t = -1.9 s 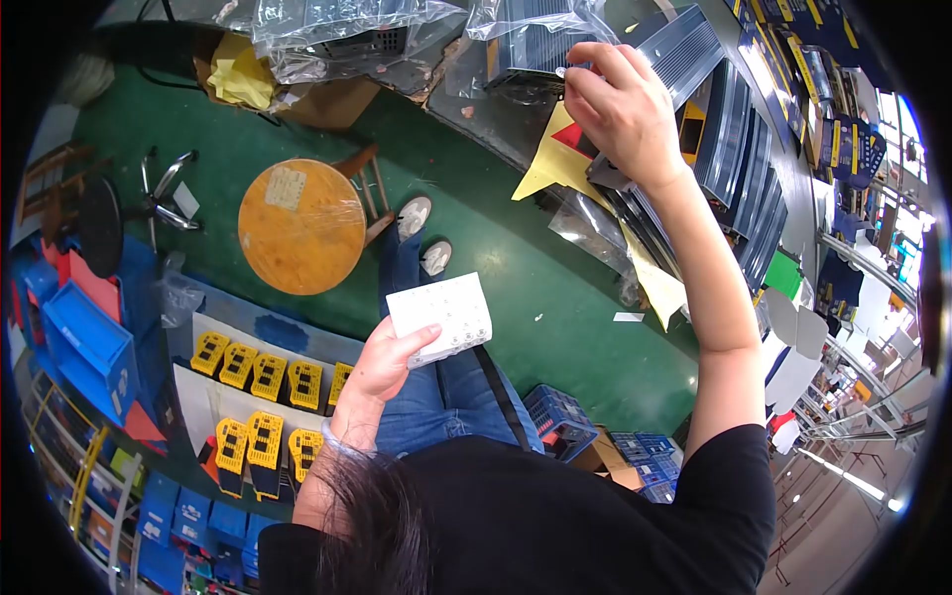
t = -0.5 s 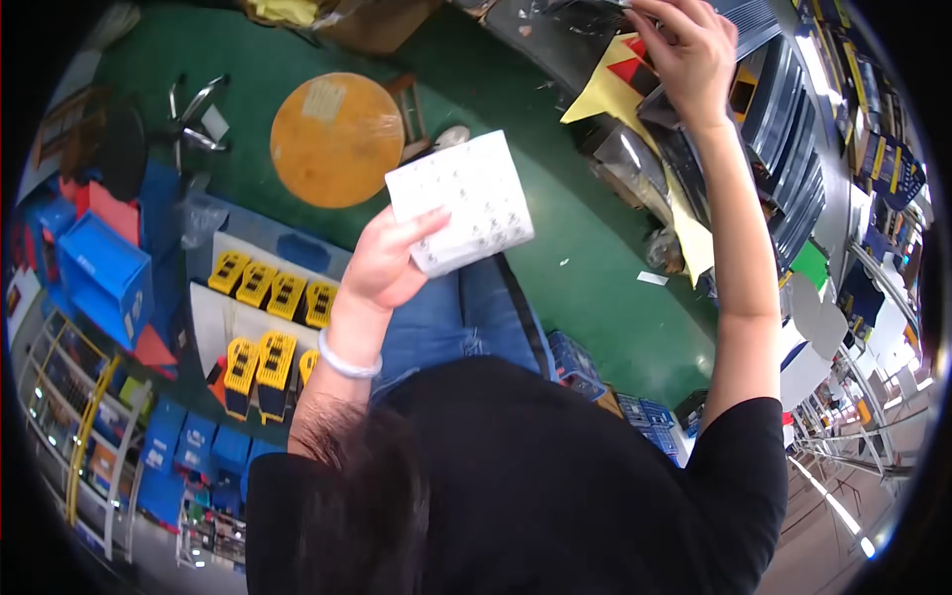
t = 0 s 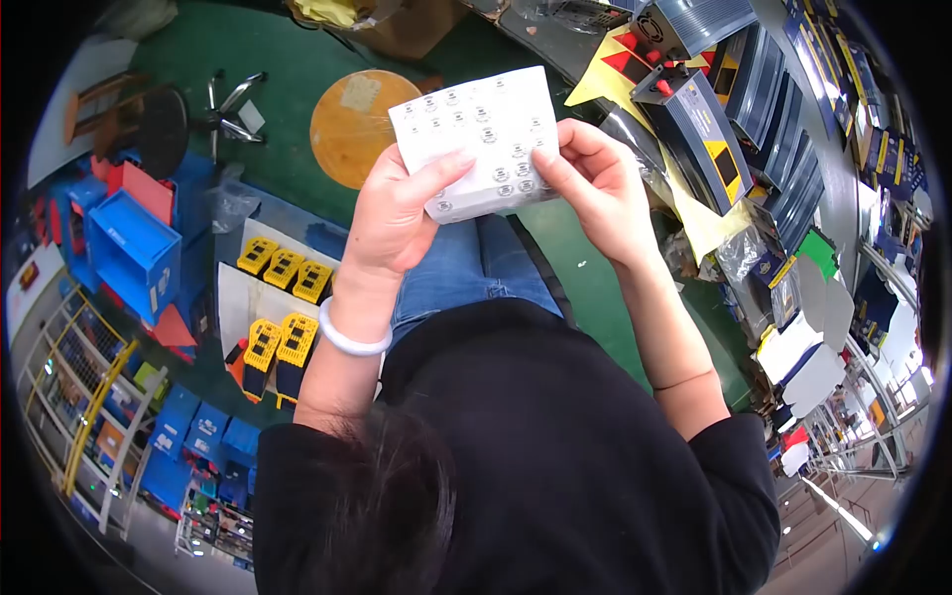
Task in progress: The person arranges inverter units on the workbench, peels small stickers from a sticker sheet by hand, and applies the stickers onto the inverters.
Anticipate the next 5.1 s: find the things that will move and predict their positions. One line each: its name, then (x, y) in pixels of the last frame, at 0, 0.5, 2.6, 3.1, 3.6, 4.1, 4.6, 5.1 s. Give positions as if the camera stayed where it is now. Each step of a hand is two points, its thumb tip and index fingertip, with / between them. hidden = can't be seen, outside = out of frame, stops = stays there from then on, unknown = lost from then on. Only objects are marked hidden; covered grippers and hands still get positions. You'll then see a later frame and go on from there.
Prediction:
white sticker sheet: (474, 143) (479, 142) (456, 217) (456, 223) (462, 225) (470, 225) stops
left hand: (461, 154)/(473, 118) (492, 160)/(495, 120) (477, 187)/(481, 165) (476, 194)/(482, 173) (484, 198)/(487, 175) (493, 196)/(498, 178) stops
right hand: (531, 154)/(523, 155) (528, 154)/(534, 143) (500, 186)/(507, 171) (502, 194)/(504, 181) (508, 194)/(511, 179) (517, 195)/(521, 180) stops

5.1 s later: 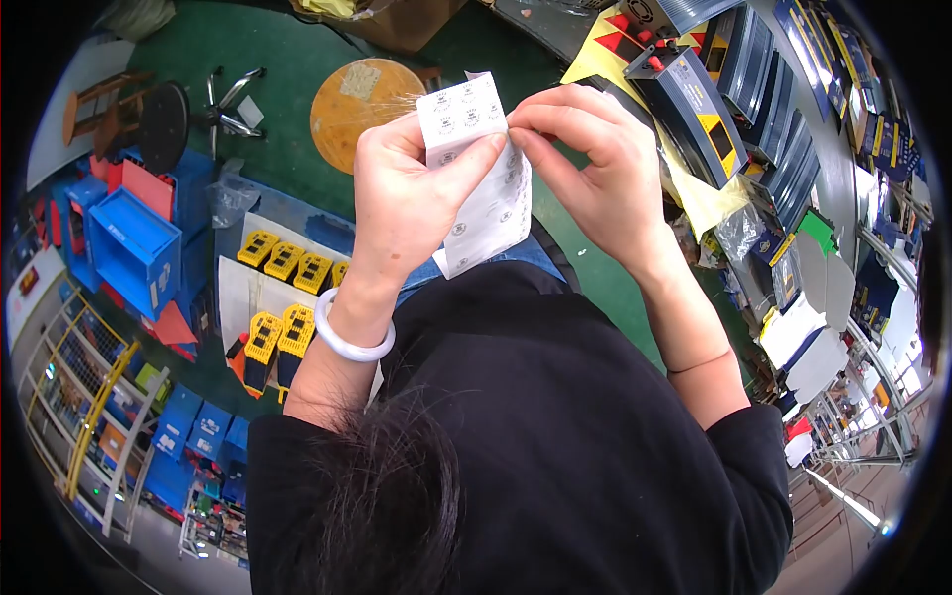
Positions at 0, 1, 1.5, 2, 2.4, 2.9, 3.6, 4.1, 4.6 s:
white sticker sheet: (476, 171) (475, 169) (480, 166) (485, 168) (491, 171) (494, 171) (492, 170) (400, 99) (395, 97)
small round sticker: hidden hidden hidden hidden hidden hidden (522, 110) outside outside
left hand: (499, 139)/(503, 124) (497, 137)/(501, 122) (501, 131)/(504, 119) (507, 135)/(510, 120) (515, 133)/(517, 121) (517, 133)/(519, 121) (515, 122)/(516, 112) (393, 110)/(397, 91) (388, 105)/(393, 90)
right hand: (519, 141)/(522, 126) (517, 141)/(520, 127) (523, 139)/(522, 123) (532, 135)/(533, 120) (539, 136)/(539, 122) (539, 142)/(536, 126) (533, 121)/(532, 115) outside outside

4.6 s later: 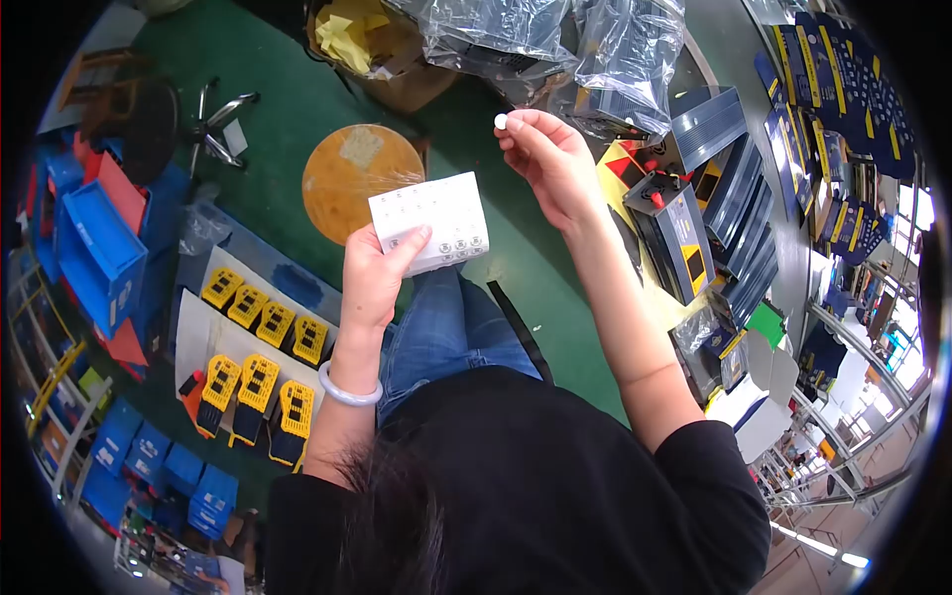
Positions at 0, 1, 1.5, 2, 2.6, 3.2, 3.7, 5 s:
white sticker sheet: (431, 223) (431, 240) (437, 242) (443, 244) (445, 239) (448, 234) (569, 227) (653, 226)
small round sticker: (501, 122) (530, 37) (515, 36) (512, 40) (514, 41) (518, 38) hidden hidden
right hand: (512, 123)/(503, 120) (537, 44)/(540, 37) (523, 48)/(524, 40) (519, 49)/(521, 41) (524, 48)/(527, 40) (525, 50)/(532, 38) (588, 258)/(572, 236) (697, 301)/(686, 285)

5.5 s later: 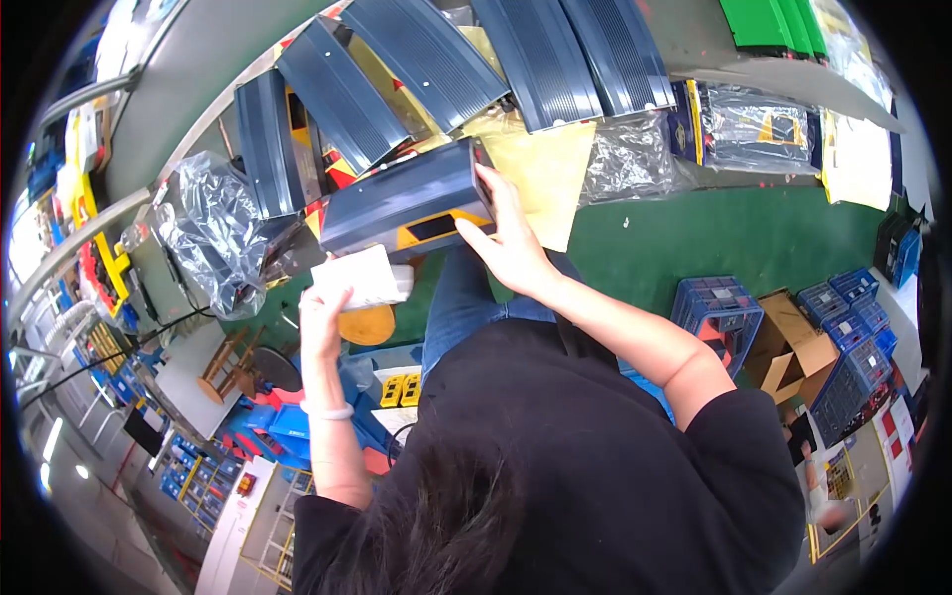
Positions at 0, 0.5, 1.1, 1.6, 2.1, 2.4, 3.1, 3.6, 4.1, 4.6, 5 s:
white sticker sheet: (359, 278) (382, 277) (389, 278) (385, 276) (340, 320) (311, 310) (302, 306) (321, 324) (328, 336) (331, 332) (308, 325)
dark blue ribbed inverter: (425, 57) (425, 57) (425, 57) (425, 57) (412, 51) (419, 48) (322, 110) (378, 37) (414, 54) (425, 66) (420, 80)
left hand: (348, 287)/(347, 266) (379, 291)/(353, 252) (388, 287)/(352, 247) (386, 288)/(353, 256) (335, 328)/(332, 298) (307, 316)/(308, 289) (295, 315)/(298, 286) (316, 332)/(316, 304) (325, 345)/(326, 320) (327, 340)/(325, 318) (300, 331)/(298, 307)
right hand: (460, 226)/(482, 168) (474, 256)/(496, 198) (480, 242)/(492, 189) (527, 223)/(517, 188) (381, 67)/outside (387, 61)/outside (392, 106)/(243, 39) (387, 45)/(345, 87) (427, 73)/(399, 107) (431, 83)/(405, 109) (346, 237)/(322, 212)

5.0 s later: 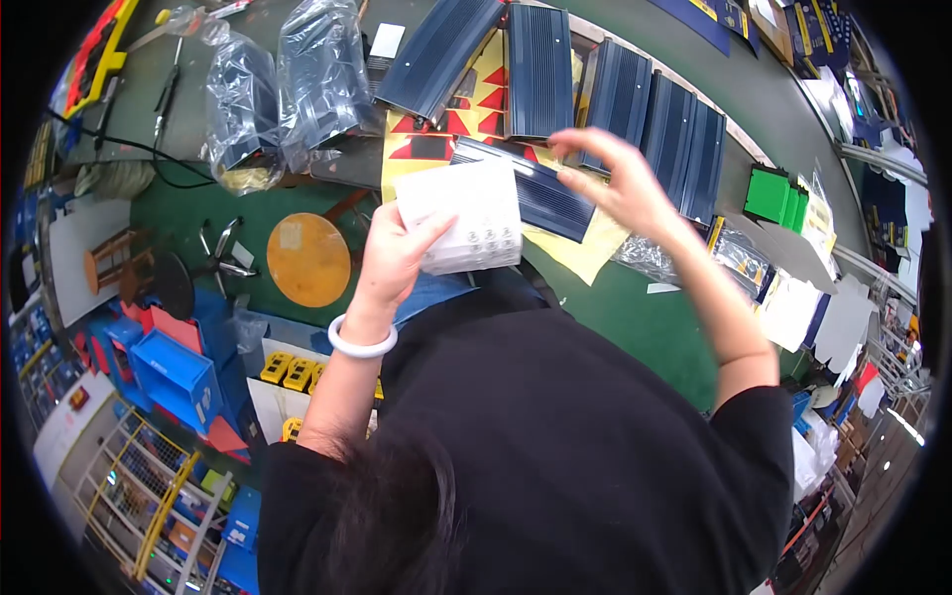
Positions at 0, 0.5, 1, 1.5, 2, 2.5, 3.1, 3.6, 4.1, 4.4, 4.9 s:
white sticker sheet: (461, 216) (530, 223) (546, 229) (546, 230) (544, 232) (542, 239) (542, 238) (537, 241) stops
left hand: (450, 217)/(457, 193) (507, 225)/(514, 196) (529, 220)/(530, 194) (539, 223)/(539, 201) (547, 232)/(551, 206) (545, 233)/(550, 221) (545, 231)/(549, 221) (540, 231)/(542, 225) stops
right hand: (574, 174)/(555, 141) (556, 219)/(545, 192) (594, 210)/(616, 198) (562, 229)/(569, 214) (566, 230)/(571, 218) (565, 232)/(568, 220) (565, 229)/(568, 219) (560, 230)/(563, 221) stops

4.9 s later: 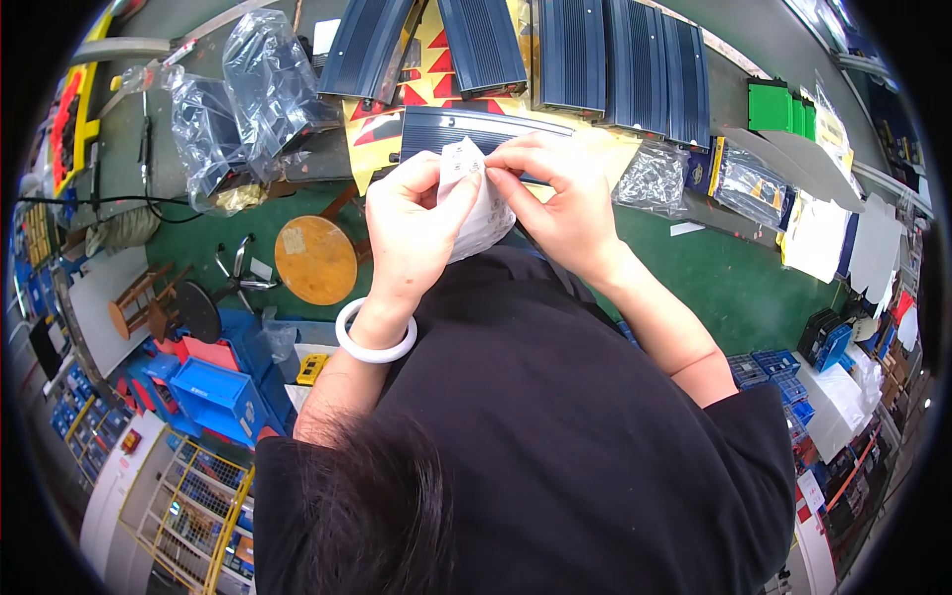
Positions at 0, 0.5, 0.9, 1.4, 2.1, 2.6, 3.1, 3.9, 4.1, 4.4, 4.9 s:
white sticker sheet: (473, 196) (481, 197) (501, 203) (495, 239) (484, 254) (491, 253) (490, 256) (488, 258) (488, 258) (486, 258) (476, 249)
small round sticker: hidden (492, 161) (539, 179) (589, 99) (578, 103) (583, 100) (577, 103) stops
left hand: (476, 176)/(474, 175) (484, 175)/(481, 173) (490, 199)/(487, 183) (482, 241)/(483, 231) (471, 259)/(473, 249) (479, 258)/(481, 249) (477, 260)/(479, 251) (476, 262)/(477, 251) (475, 261)/(477, 250) (474, 261)/(476, 250) (458, 252)/(461, 242)
right hand: (495, 175)/(496, 164) (499, 172)/(500, 162) (549, 174)/(543, 173) (601, 108)/(601, 103) (590, 111)/(589, 106) (595, 107)/(593, 104) (588, 110)/(588, 108) (593, 115)/(594, 107) (589, 109)/(590, 104) (580, 109)/(582, 107) (572, 124)/(578, 109)

